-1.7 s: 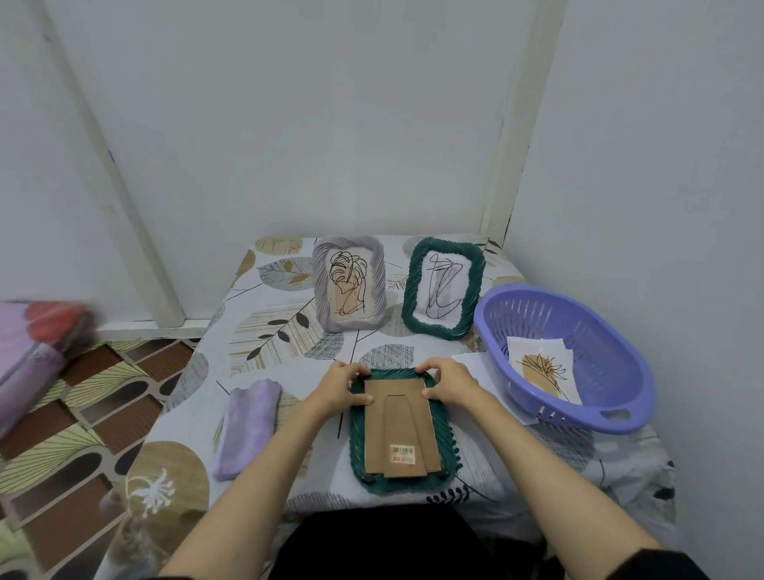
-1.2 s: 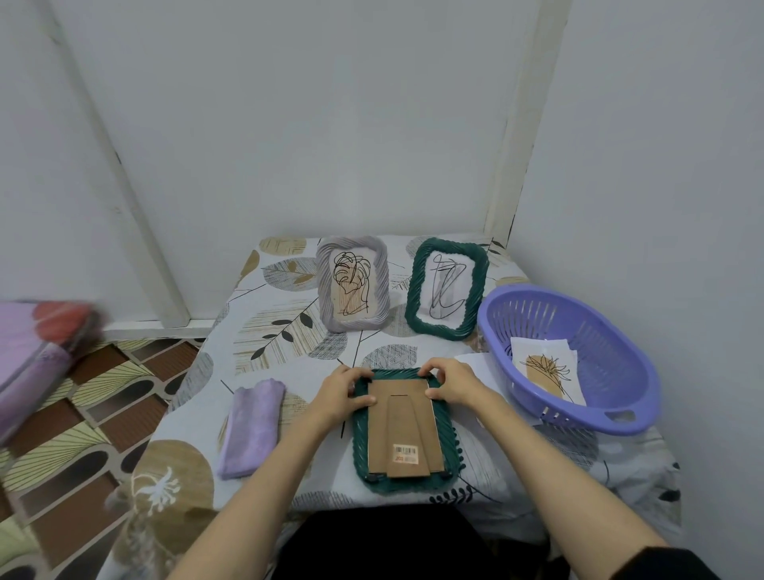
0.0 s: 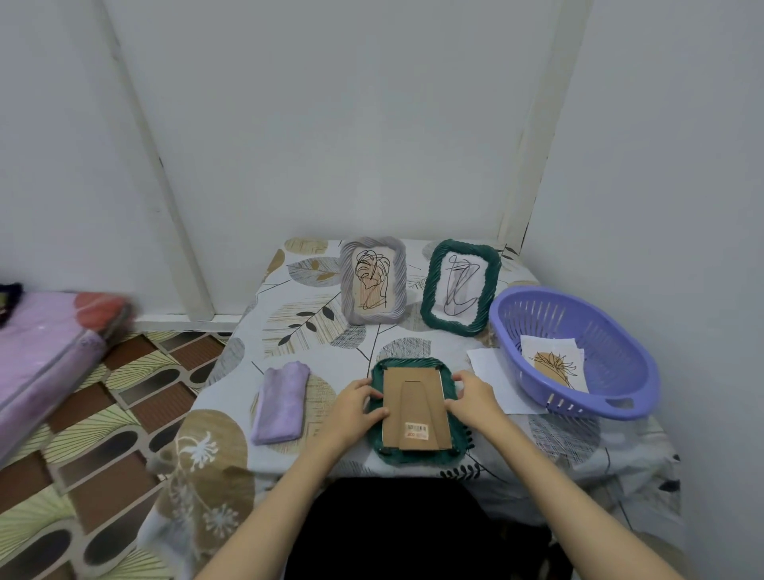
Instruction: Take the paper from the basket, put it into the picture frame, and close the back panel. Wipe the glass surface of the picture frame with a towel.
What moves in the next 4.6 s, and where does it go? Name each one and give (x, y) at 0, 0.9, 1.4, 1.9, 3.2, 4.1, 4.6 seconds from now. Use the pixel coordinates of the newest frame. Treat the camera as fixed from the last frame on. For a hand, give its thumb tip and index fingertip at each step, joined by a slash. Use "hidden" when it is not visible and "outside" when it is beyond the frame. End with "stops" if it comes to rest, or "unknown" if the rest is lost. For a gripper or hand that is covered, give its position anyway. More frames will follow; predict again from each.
green picture frame with cat picture: (417, 411) (397, 406) (397, 406) (396, 407) (397, 405) (400, 401) (396, 411)
left hand: (387, 407)/(380, 393) (377, 445)/(366, 413) (375, 441)/(372, 415) (374, 437)/(372, 426) (330, 378)/(346, 392) (399, 455)/(374, 407) (377, 425)/(352, 388)
right hand: (446, 400)/(452, 374) (446, 438)/(432, 421) (423, 443)/(423, 429) (426, 443)/(427, 440) (382, 442)/(391, 385) (411, 436)/(436, 403) (419, 441)/(420, 412)

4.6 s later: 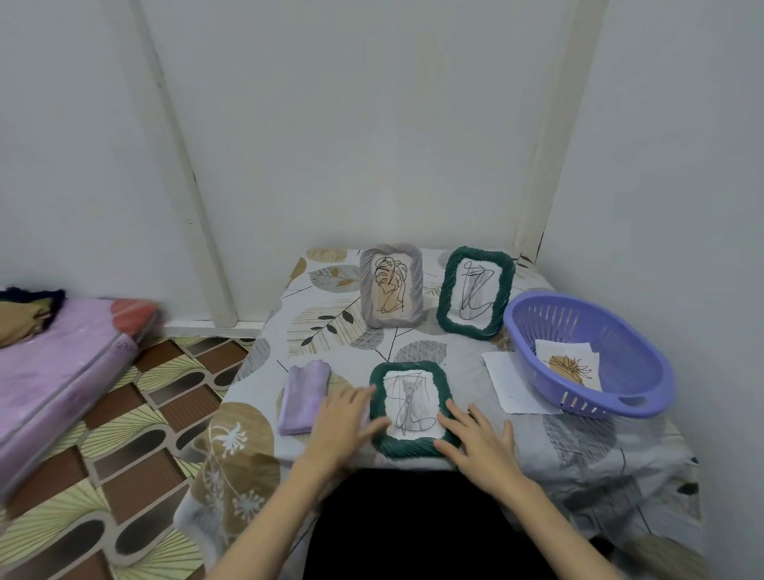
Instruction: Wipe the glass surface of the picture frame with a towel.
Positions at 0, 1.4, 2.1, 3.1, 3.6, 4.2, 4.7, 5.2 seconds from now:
folded purple towel: (303, 396) (421, 411) (409, 385) (397, 377) (394, 376) (398, 383) (395, 387) (400, 397)
left hand: (395, 417)/(370, 385) (394, 397)/(382, 375) (386, 449)/(375, 380) (392, 442)/(376, 372) (393, 442)/(375, 371) (392, 441)/(376, 371) (402, 441)/(380, 383) (404, 444)/(379, 384)
right hand: (434, 436)/(435, 409) (431, 400)/(433, 374) (407, 403)/(415, 369) (398, 390)/(401, 363) (390, 377)/(388, 366) (392, 391)/(385, 379) (386, 392)/(386, 387) (395, 406)/(390, 399)

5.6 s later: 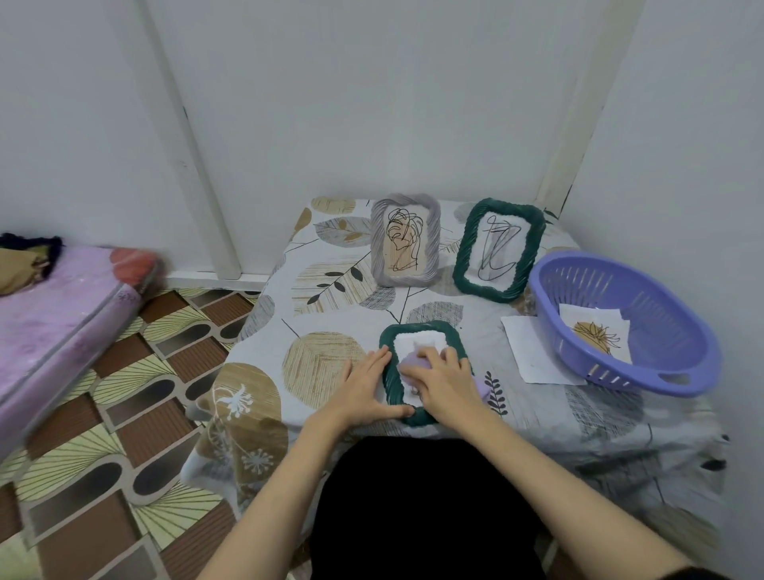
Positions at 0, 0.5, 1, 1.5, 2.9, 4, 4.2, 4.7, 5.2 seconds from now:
folded purple towel: (417, 361) (422, 385) (446, 385) (454, 389) (435, 349) (415, 338) (403, 360) (413, 366) (432, 341)
left hand: (414, 409)/(391, 348) (422, 421)/(393, 354) (423, 420)/(393, 358) (425, 418)/(393, 358) (424, 418)/(391, 344) (415, 412)/(396, 336) (410, 415)/(394, 336) (412, 416)/(395, 336) (407, 315)/(413, 333)
right hand: (410, 375)/(398, 364) (416, 394)/(416, 395) (446, 397)/(446, 400) (449, 389)/(451, 395) (433, 342)/(435, 342) (426, 338)/(421, 327) (405, 368)/(399, 363) (415, 354)/(411, 359) (436, 349)/(452, 337)

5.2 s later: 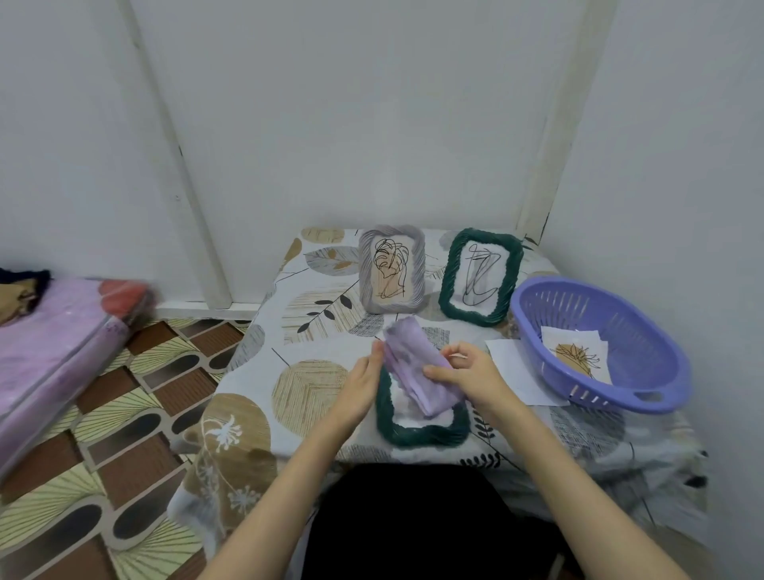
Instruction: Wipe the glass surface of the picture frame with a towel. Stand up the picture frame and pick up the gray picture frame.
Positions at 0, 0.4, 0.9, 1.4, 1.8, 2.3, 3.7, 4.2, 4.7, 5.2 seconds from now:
green picture frame with cat picture: (421, 401) (421, 397) (417, 386) (404, 346) (343, 307) (305, 271) (310, 280) stops
folded purple towel: (419, 366) (319, 379) (319, 377) (294, 399) stops
gray picture frame: (392, 269) (392, 269) (392, 269) (392, 269) (392, 269) (392, 269) (392, 267) (397, 282) (394, 328) (441, 368)
paper with monstera leaf drawing: (390, 269) (390, 269) (390, 269) (390, 269) (390, 269) (390, 269) (392, 267) (396, 280) (396, 328) hidden
left hand: (393, 342)/(400, 359) (303, 346)/(308, 357) (323, 369)/(318, 361) (381, 348)/(357, 306) (326, 308)/(298, 262) (289, 275)/(267, 237) (379, 285)/(367, 256) (375, 289)/(357, 263) (370, 340)/(358, 297) (402, 338)/(408, 320)
right hand: (422, 374)/(437, 362) (446, 383)/(455, 389) (442, 377)/(448, 371) (429, 332)/(445, 290) (369, 295)/(373, 244) (326, 264)/(324, 225) (412, 294)/(423, 258) (413, 304)/(427, 272) (435, 335)/(448, 291) (467, 333)/(470, 299)

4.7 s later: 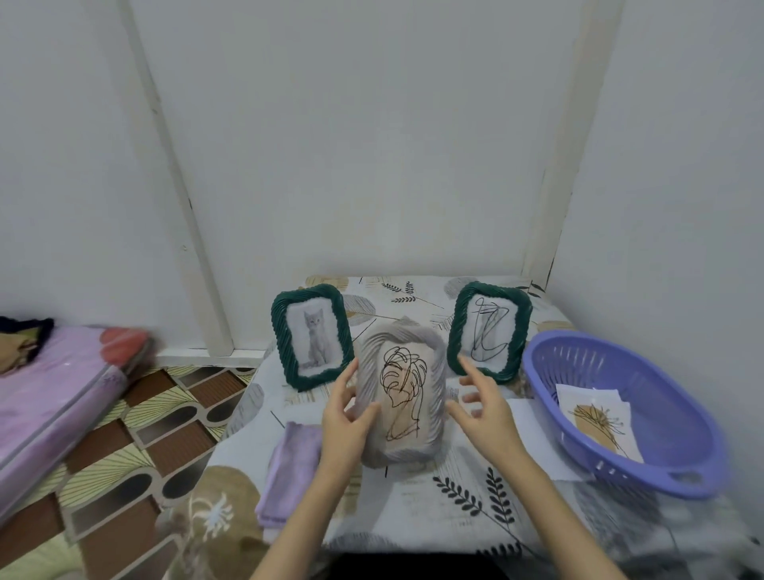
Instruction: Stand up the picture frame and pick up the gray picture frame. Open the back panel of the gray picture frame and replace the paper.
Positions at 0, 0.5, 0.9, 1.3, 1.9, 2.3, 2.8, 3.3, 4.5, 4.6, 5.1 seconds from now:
gray picture frame: (400, 393) (452, 444) (436, 471) (431, 477) (423, 474) (424, 476) (419, 474) (424, 464) (457, 469) stops
brown cardboard back panel: hidden (446, 441) (435, 469) (431, 476) (421, 469) (421, 472) (419, 468) (424, 457) (423, 445) (418, 444) (357, 436)
paper with monstera leaf drawing: (402, 392) hidden hidden hidden hidden hidden hidden hidden hidden hidden (425, 453)
left hand: (375, 407)/(362, 360) (409, 409)/(415, 391) (392, 411)/(388, 376) (395, 406)/(396, 390) (406, 428)/(383, 396) (389, 442)/(387, 433) (420, 540)/(402, 471) (411, 522)/(392, 499) (420, 475)/(401, 436) (411, 468)/(394, 421) (336, 455)/(330, 410)
right hand: (444, 400)/(456, 352) (478, 402)/(480, 364) (459, 414)/(452, 379) (456, 413)/(451, 395) (443, 417)/(457, 387) (455, 443)/(446, 431) (440, 521)/(444, 475) (451, 530)/(459, 501) (441, 480)/(448, 474) (443, 473)/(446, 470) (485, 484)/(477, 491)

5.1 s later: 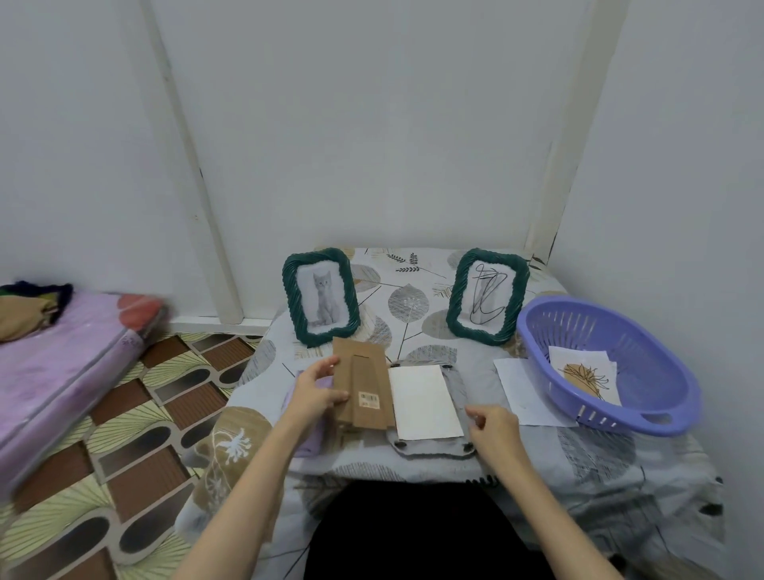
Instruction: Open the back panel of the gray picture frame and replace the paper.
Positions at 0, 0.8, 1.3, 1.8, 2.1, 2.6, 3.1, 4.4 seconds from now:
brown cardboard back panel: (362, 384) (372, 406) (362, 407) stops
paper with monstera leaf drawing: (424, 402) (443, 408) (457, 356) (479, 371) (525, 357) (522, 392) (538, 398) (538, 398)
paper with ochre palm drawing: (584, 375) (584, 375) (584, 375) (584, 375) (584, 375) (584, 375) (582, 375) (464, 351)
purple plastic basket: (609, 365) (609, 365) (609, 365) (615, 357) (626, 349) (611, 356) (606, 357) (603, 362)
left hand: (343, 399)/(337, 361) (394, 405)/(377, 384) (452, 382)/(442, 354) (479, 387)/(475, 352) (503, 375)/(502, 342) (524, 408)/(510, 383) (562, 376)/(541, 344) (451, 365)/(446, 328)
right hand: (477, 428)/(471, 435) (467, 422)/(482, 428) (492, 367)/(491, 375) (577, 384)/(567, 363) (591, 360)/(585, 339) (562, 385)/(554, 364) (587, 399)/(610, 379) (487, 369)/(479, 356)

